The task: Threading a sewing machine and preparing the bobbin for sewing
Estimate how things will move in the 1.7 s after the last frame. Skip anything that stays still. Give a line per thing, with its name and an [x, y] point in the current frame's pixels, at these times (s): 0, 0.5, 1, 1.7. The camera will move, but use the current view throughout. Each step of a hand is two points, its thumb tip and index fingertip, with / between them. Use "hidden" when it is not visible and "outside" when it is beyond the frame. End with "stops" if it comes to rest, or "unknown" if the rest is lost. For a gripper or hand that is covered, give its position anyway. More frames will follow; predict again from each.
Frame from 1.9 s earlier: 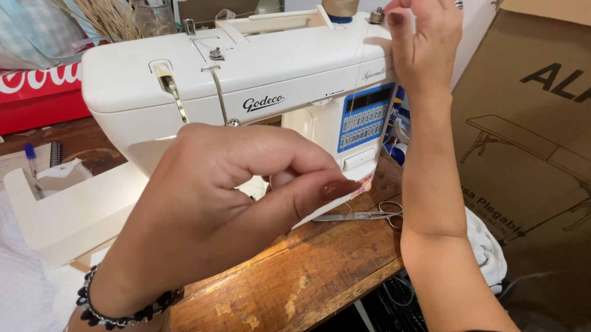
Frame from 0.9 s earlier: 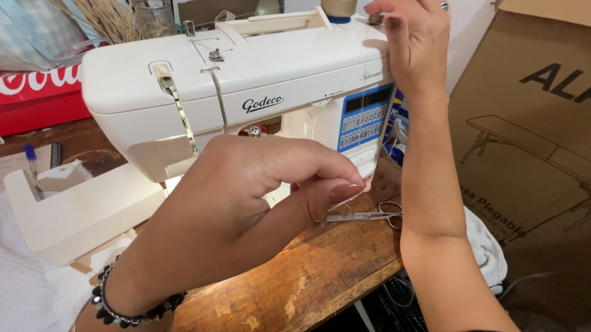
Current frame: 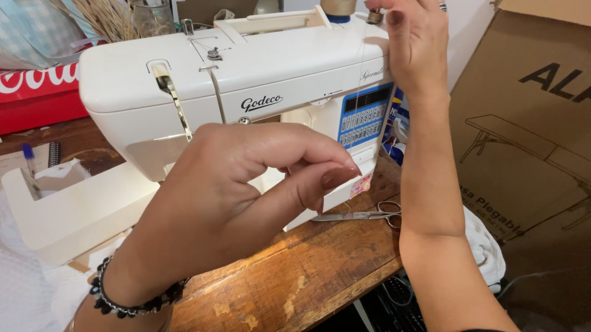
thin beige thread: [358, 166] [350, 149] [347, 127] [347, 94]
left hand: [333, 167]/[352, 179] [333, 156]/[342, 170] [320, 136]/[345, 138] [301, 121]/[340, 117]
right hand: [399, 14]/[369, 12] [398, 13]/[379, 16] [398, 16]/[386, 17] [406, 15]/[377, 11]

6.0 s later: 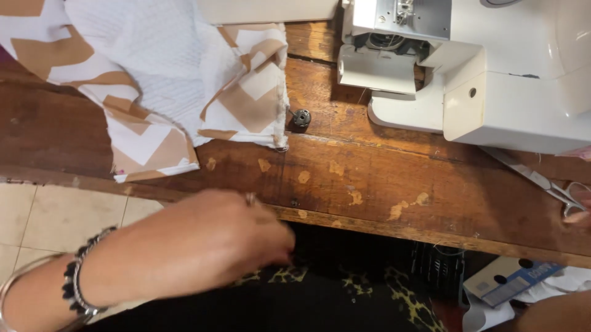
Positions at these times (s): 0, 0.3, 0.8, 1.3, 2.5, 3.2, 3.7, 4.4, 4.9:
small metal bobbin: hidden [408, 149] [425, 132] [418, 142] [410, 149] [401, 130] hidden hidden hidden
metal bobbin case: [301, 118] [337, 114] [422, 106] [409, 129] [408, 146] [408, 129] [395, 118] [384, 127] [384, 107]
silver scissors: [545, 184] [570, 193] stops
left hand: [294, 256]/[275, 254] [273, 129]/[293, 133] [409, 108]/[437, 102] [394, 136]/[420, 99] [388, 153]/[417, 123] [391, 138]/[415, 119] [388, 135]/[403, 110] [386, 148]/[391, 124] [378, 131]/[390, 105]
right hand: [563, 218]/[550, 204] [413, 161]/[409, 137] [429, 131]/[441, 119] [421, 144]/[428, 130] [416, 152]/[417, 147] [388, 165]/[422, 132] [444, 114]/[425, 119] [406, 155]/[389, 157] [440, 138]/[415, 134]

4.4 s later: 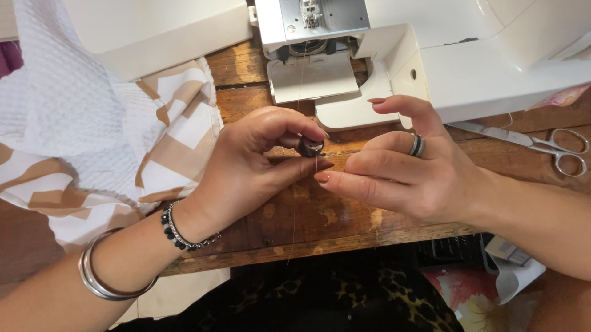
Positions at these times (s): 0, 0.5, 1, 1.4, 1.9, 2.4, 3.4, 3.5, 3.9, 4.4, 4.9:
metal bobbin case: [310, 146] [300, 127] [201, 28] [185, 32] outside [158, 55] [319, 48] [312, 48] [314, 45] hidden hidden
left hand: [325, 163]/[321, 138] [306, 150]/[312, 120] [214, 52]/[196, 3] [202, 42]/[169, 25] [21, 63]/outside [245, 118]/[234, 114] [313, 52]/[291, 48] [316, 57]/[268, 31] [299, 42]/[275, 14] [293, 35]/[274, 19] [300, 39]/[273, 18]
right hand: [346, 166]/[326, 174] [375, 139]/[348, 142] [354, 287]/[324, 237] [312, 121]/[258, 122] [457, 51]/[424, 70] [333, 133]/[344, 79] [387, 55]/[434, 36] [389, 53]/[437, 47] [391, 51]/[428, 22] [403, 48]/[424, 12] [398, 48]/[408, 10]

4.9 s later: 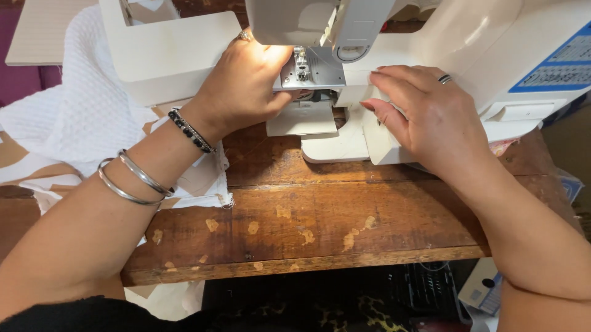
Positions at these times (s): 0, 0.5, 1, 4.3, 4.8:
thin beige thread: hidden hidden [336, 121] [239, 21] [267, 37]
left hand: [295, 90]/[276, 73] [266, 97]/[273, 120] [319, 134]/[319, 131] outside/[218, 0] [264, 17]/[267, 26]
right hand: [368, 104]/[375, 79] [344, 164]/[339, 161] [390, 102]/[372, 97] unknown

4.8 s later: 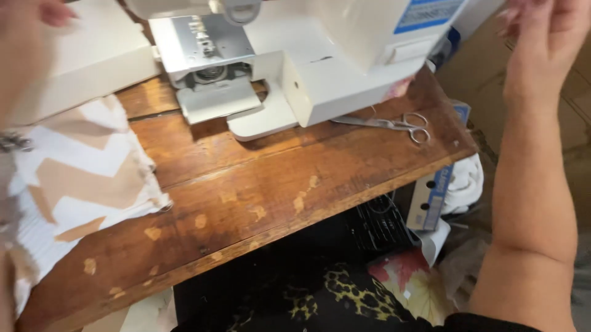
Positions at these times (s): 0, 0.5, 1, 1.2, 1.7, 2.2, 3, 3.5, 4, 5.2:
silver scissors: [388, 124] [390, 134] [390, 134] [399, 159] [363, 124] [312, 50] [370, 47] [273, 120] [228, 141] [434, 154]
thin beige thread: [139, 23] [176, 34] [175, 49] [174, 56] [206, 79] [239, 103] [254, 92] [175, 37] [178, 47] hidden
left hand: [134, 1]/[141, 11] [153, 54]/[135, 66] [223, 93]/[201, 95] [223, 88]/[200, 108] [201, 77]/[214, 92] [234, 110]/[233, 126] [225, 94]/[230, 96] [166, 53]/[160, 24] [178, 60]/[164, 44] [197, 67]/[178, 52]
right hand: outside [431, 152]/[417, 133] [436, 146]/[422, 130] [432, 174]/[420, 151] [334, 163]/[337, 160] [257, 125]/[287, 106] [287, 88]/[329, 90] [304, 213]/[263, 158] [265, 211]/[265, 183] [470, 180]/[444, 157]

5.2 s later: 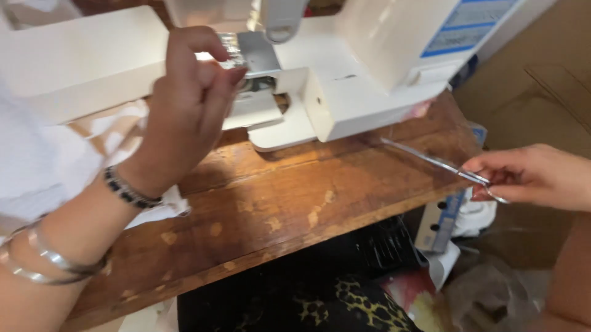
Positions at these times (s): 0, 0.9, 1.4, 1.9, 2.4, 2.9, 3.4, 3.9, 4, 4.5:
silver scissors: [452, 170] [434, 122] [434, 122] [434, 122] hidden hidden hidden hidden hidden hidden
thin beige thread: hidden [263, 112] [258, 122] [256, 78] [212, 37] [225, 39] [231, 42] stops
left hand: [238, 73]/[224, 59] [253, 110]/[261, 120] [265, 123]/[267, 126] [243, 92]/[251, 79] [215, 51]/[197, 79] [210, 61]/[217, 94] [227, 56]/[216, 84] [229, 53]/[218, 84] stops
right hand: [487, 199]/[461, 174] [277, 105]/[257, 104] [269, 120]/[260, 125] [263, 78]/[265, 87] [323, 2]/outside outside [286, 8]/[270, 2] [283, 8]/[265, 5] [283, 7]/[264, 7] [282, 12]/[264, 15]

